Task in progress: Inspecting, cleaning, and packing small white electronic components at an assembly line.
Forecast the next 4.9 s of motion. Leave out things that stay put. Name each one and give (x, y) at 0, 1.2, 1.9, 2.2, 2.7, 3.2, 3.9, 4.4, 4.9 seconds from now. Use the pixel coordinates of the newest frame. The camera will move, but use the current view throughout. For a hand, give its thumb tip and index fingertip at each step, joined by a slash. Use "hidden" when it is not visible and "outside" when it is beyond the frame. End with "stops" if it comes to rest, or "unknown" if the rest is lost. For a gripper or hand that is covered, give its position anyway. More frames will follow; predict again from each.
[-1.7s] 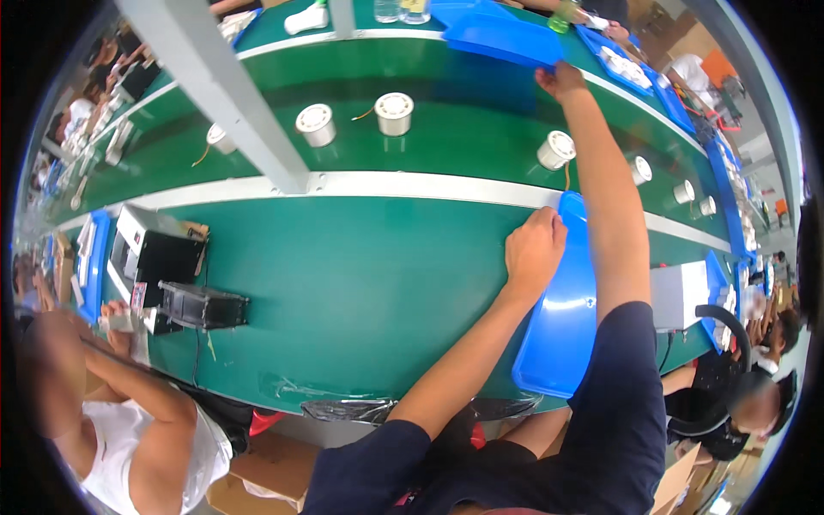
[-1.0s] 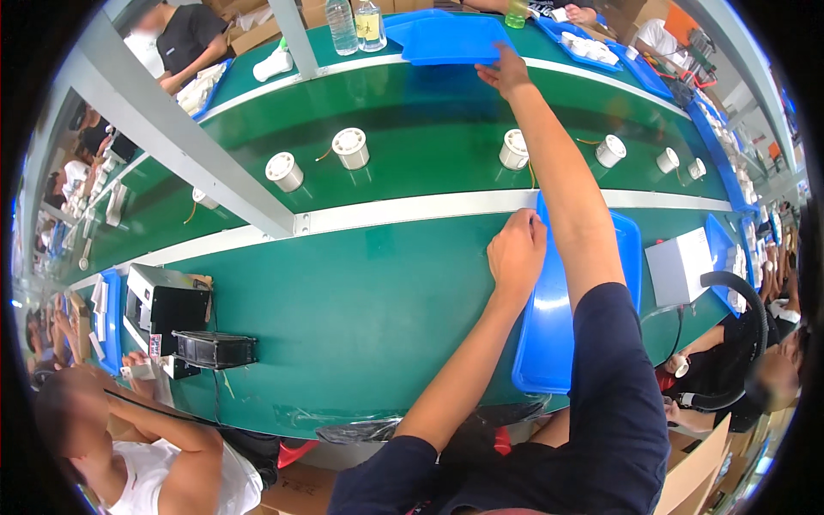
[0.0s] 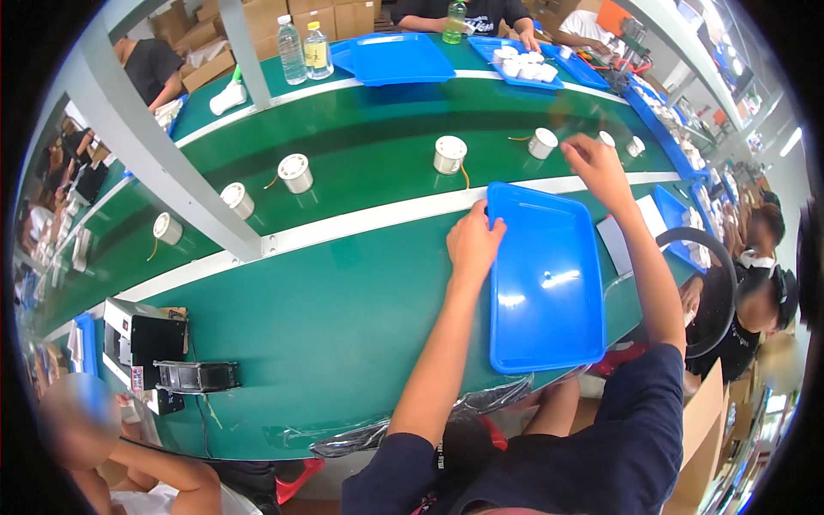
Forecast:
empty blue plastic tray: (545, 278) (535, 301) (438, 344) (330, 339) (429, 394) stops
blue tray of white components: (515, 62) (575, 78) (579, 252) (533, 269) (538, 256) (559, 265) (589, 284) (591, 292) (591, 292)
white cylindrical component with wire: hidden hidden (569, 308) (514, 326) (513, 314) (536, 326) (563, 343) stops
left hand: (503, 222)/(488, 207) (508, 225)/(498, 216) (376, 284)/(356, 267) (264, 278)/(237, 262) (596, 294)/(599, 261) (598, 290)/(603, 256) (568, 355)/(565, 335) (559, 369)/(556, 354) (553, 366)/(548, 352)
right hand: (567, 149)/(569, 150) (611, 119)/(606, 107) (613, 304)/(601, 282) (557, 320)/(542, 306) (585, 481)/(578, 466) (706, 504)/(705, 503) (648, 460)/(656, 454) (635, 435)/(637, 434) (640, 435)/(640, 433)

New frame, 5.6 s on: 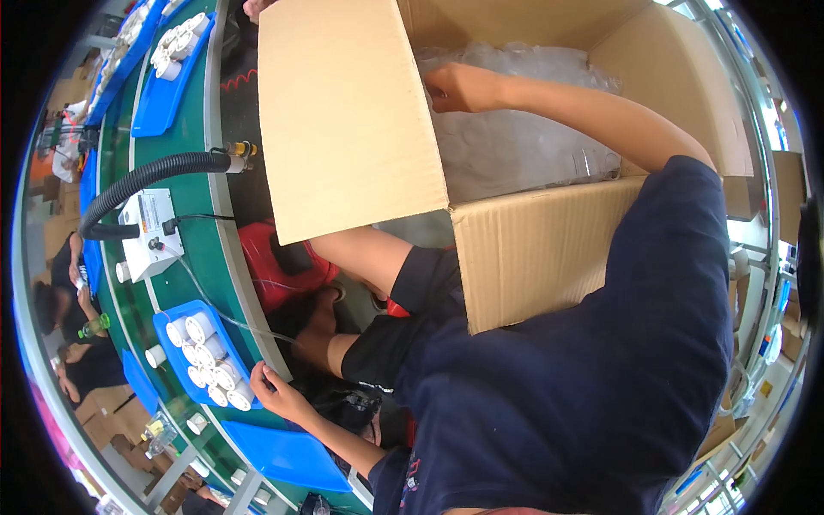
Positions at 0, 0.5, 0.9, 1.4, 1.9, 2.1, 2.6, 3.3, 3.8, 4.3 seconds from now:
crumpled clear plastic wrap: (444, 62) (454, 48) (437, 65) (438, 61) (439, 87) (442, 86) (471, 74) (461, 60) (466, 58) (482, 40)
right hand: (437, 103)/(442, 93) (443, 1)/(437, 9) (432, 94)/(430, 86) (435, 87)/(434, 83) (432, 70)/(432, 67) (428, 66)/(427, 60) (443, 51)/(451, 43) (458, 74)/(460, 73) (449, 77)/(447, 75) outside

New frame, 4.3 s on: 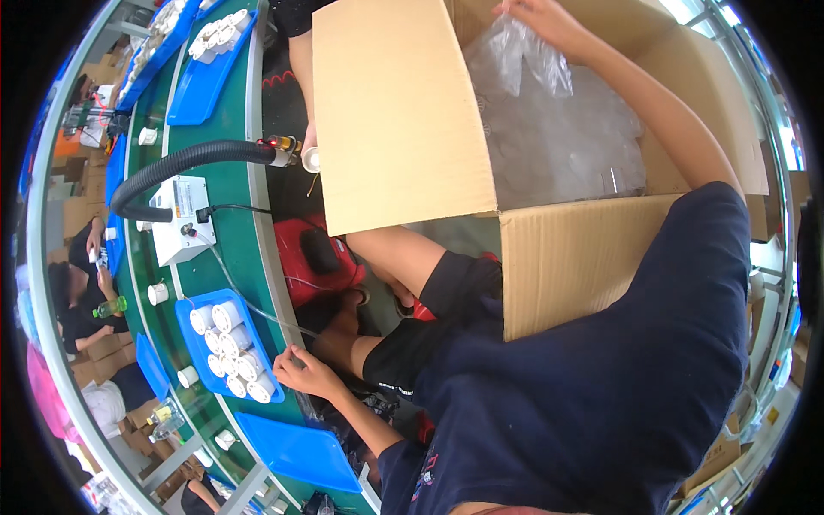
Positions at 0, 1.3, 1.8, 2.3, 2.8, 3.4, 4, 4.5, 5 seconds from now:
crumpled clear plastic wrap: (521, 57) (524, 76) (555, 51) (562, 82) (560, 86) (592, 82) (568, 63) (484, 77) (488, 78)
right hand: (509, 5)/(506, 8) (521, 40)/(524, 38) (556, 21)/(553, 25) (555, 66)/(562, 61) (549, 65)/(553, 61) (578, 48)/(584, 52) (557, 21)/(565, 33) (486, 81)/(485, 74) (478, 60)/(477, 57)

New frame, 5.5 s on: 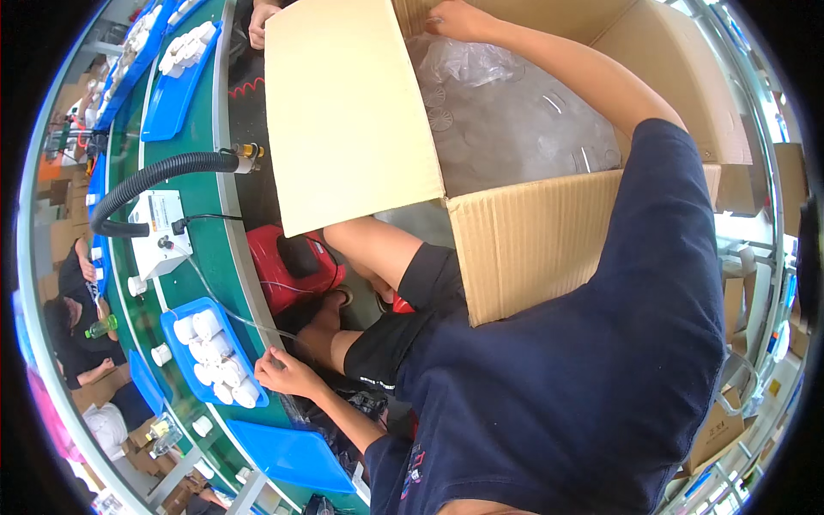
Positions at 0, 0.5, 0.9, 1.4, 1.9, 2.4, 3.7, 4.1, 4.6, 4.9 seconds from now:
crumpled clear plastic wrap: (466, 59) (527, 37) (643, 111) (631, 112) (596, 99) (639, 136) (644, 72) (631, 103) (632, 96) (630, 87)
right hand: (435, 24)/(442, 23) outside (633, 91)/(632, 81) (617, 89)/(604, 62) (559, 78)/(545, 52) (612, 117)/(625, 106) (627, 38)/(634, 39) (599, 72)/(610, 66) (606, 61)/(614, 62) (616, 51)/(626, 56)

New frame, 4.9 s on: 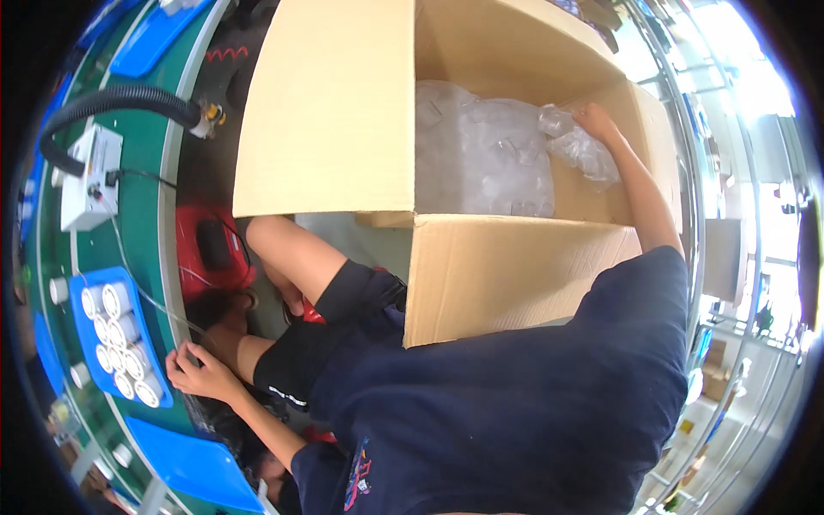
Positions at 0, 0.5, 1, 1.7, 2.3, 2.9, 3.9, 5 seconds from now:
crumpled clear plastic wrap: (578, 145) (583, 116) (263, 356) (266, 395) hidden hidden hidden hidden
clear plastic cylindrical cover: hidden hidden hidden hidden hidden hidden (384, 447) (272, 254)
white cylindrical component with wire: (149, 390) (149, 390) (149, 390) (149, 390) (149, 390) (149, 390) (149, 390) (148, 417)
left hand: (189, 344)/(183, 344) (185, 350)/(177, 349) (310, 369)/(252, 344) (246, 413)/(238, 407) (245, 241)/(241, 229) (261, 417)/(252, 419) (260, 393)/(259, 392) (153, 413)/(141, 420)
right hand: (575, 112)/(583, 118) (597, 78)/(597, 78) (268, 353)/(260, 351) (270, 389)/(270, 380) (560, 378)/(523, 346) (487, 170)/(495, 136) (438, 468)/(334, 416) (269, 233)/(266, 239)

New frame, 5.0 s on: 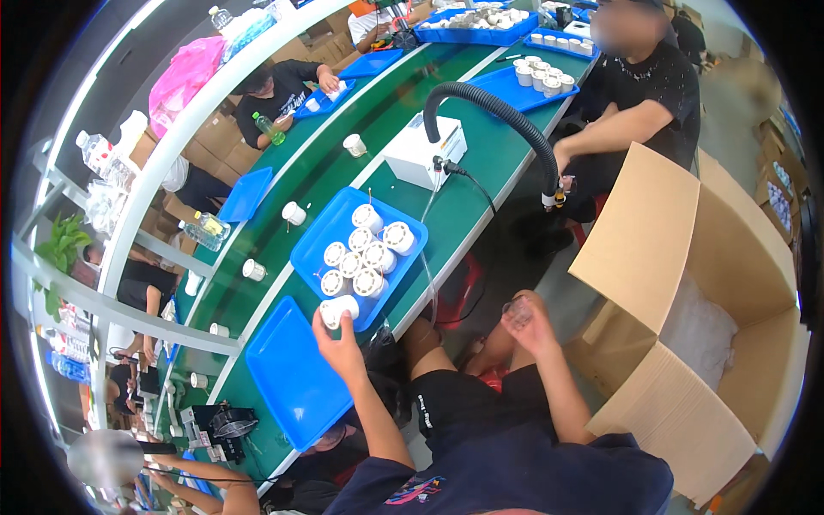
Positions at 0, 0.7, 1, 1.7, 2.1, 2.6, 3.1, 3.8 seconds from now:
clear plastic cylindrical cover: (518, 314) (558, 253) (546, 250) (556, 231) (569, 353) (575, 359) (584, 225) (458, 335)
white cylindrical component with wire: (339, 310) (459, 397) (469, 392) (477, 378) (558, 247) (559, 235) (469, 356) (402, 363)
left hand: (347, 313)/(324, 306) (444, 382)/(466, 374) (465, 377)/(475, 373) (477, 364)/(483, 365) (568, 256)/(557, 234) (548, 216)/(563, 224) (460, 339)/(483, 343) (411, 377)/(397, 346)
right hand: (528, 299)/(520, 302) (569, 243)/(556, 243) (558, 240)/(554, 241) (567, 222)/(552, 227) (583, 340)/(581, 342) (589, 351)/(581, 349) (599, 224)/(587, 218) (466, 323)/(460, 315)

